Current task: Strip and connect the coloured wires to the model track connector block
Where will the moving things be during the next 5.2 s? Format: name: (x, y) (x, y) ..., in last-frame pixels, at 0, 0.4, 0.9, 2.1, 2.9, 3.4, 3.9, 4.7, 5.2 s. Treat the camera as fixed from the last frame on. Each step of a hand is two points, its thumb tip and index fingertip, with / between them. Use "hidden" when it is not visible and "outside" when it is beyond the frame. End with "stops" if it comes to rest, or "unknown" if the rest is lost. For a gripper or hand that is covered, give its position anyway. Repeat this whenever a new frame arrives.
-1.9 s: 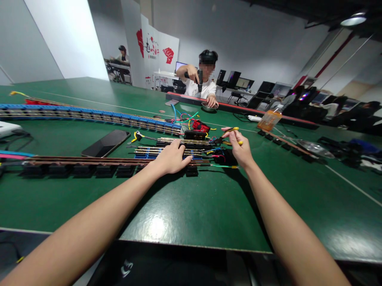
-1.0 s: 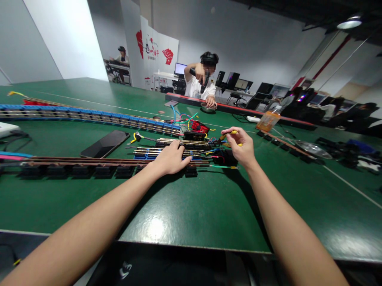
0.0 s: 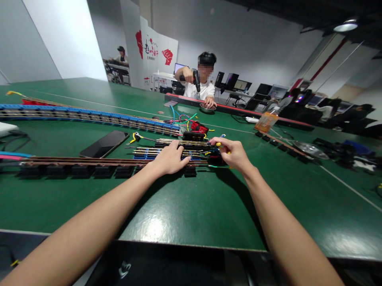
yellow-handled pliers: (217, 148) (212, 151) (212, 152) (232, 141) (231, 141) (236, 142) (233, 136) (213, 148) (211, 151)
right hand: (222, 151)/(210, 145) (221, 154)/(205, 149) (214, 154)/(205, 150) (239, 134)/(237, 135) (237, 135)/(234, 132) (248, 133)/(244, 131) (240, 129)/(234, 128) (211, 148)/(208, 145) (209, 152)/(205, 147)

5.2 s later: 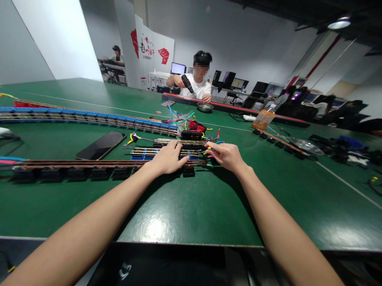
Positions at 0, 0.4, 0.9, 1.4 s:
yellow-handled pliers: (209, 150) (222, 141) (232, 140) (233, 141)
right hand: (207, 151)/(204, 146) (223, 137)/(220, 135) (241, 129)/(236, 131) (247, 130)/(241, 134)

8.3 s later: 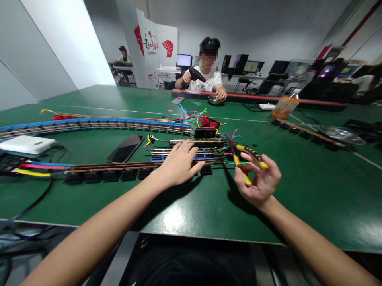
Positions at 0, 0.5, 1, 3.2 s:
yellow-handled pliers: (241, 157) (271, 162) (271, 165) hidden
left hand: (205, 163)/(199, 152) (115, 168)/(119, 148) (120, 166)/(121, 158) unknown
right hand: (234, 171)/(263, 157) (262, 170)/(299, 157) (264, 172)/(297, 157) unknown

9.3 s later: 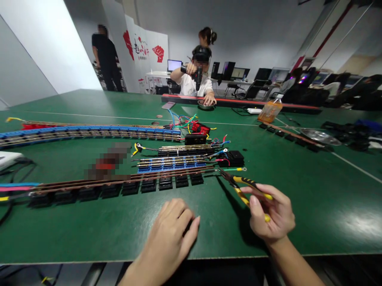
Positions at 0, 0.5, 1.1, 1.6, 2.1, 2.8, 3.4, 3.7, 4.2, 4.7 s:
yellow-handled pliers: (242, 188) (238, 188) (237, 186) (231, 187) (226, 185) (234, 187) (245, 181) (227, 151) (222, 165) (219, 166)
left hand: (196, 216)/(194, 225) (211, 176)/(201, 153) (207, 176)/(200, 157) unknown
right hand: (249, 196)/(258, 185) (244, 194)/(250, 182) (240, 191)/(244, 179) (230, 199)/(225, 193) (225, 203)/(218, 199) (239, 192)/(239, 183) (246, 191)/(265, 178) (230, 152)/(235, 140) (225, 167)/(227, 154) (224, 167)/(225, 159)

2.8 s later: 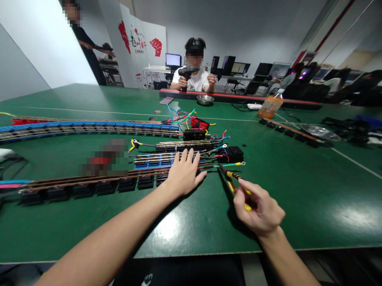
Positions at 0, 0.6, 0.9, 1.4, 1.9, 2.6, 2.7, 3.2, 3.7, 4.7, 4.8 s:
yellow-handled pliers: (233, 184) (245, 177) (227, 146) (221, 161) (219, 162) (226, 158) (224, 159) (209, 164) (210, 164) (222, 159) (222, 159)
right hand: (238, 189)/(239, 179) (246, 187)/(266, 175) (230, 147)/(235, 135) (224, 163)/(226, 149) (223, 163)/(224, 155) (231, 159)/(234, 148) (228, 159)/(230, 149) (203, 177)/(199, 176) (205, 178)/(200, 176) (225, 160)/(226, 155) (225, 160)/(226, 155)

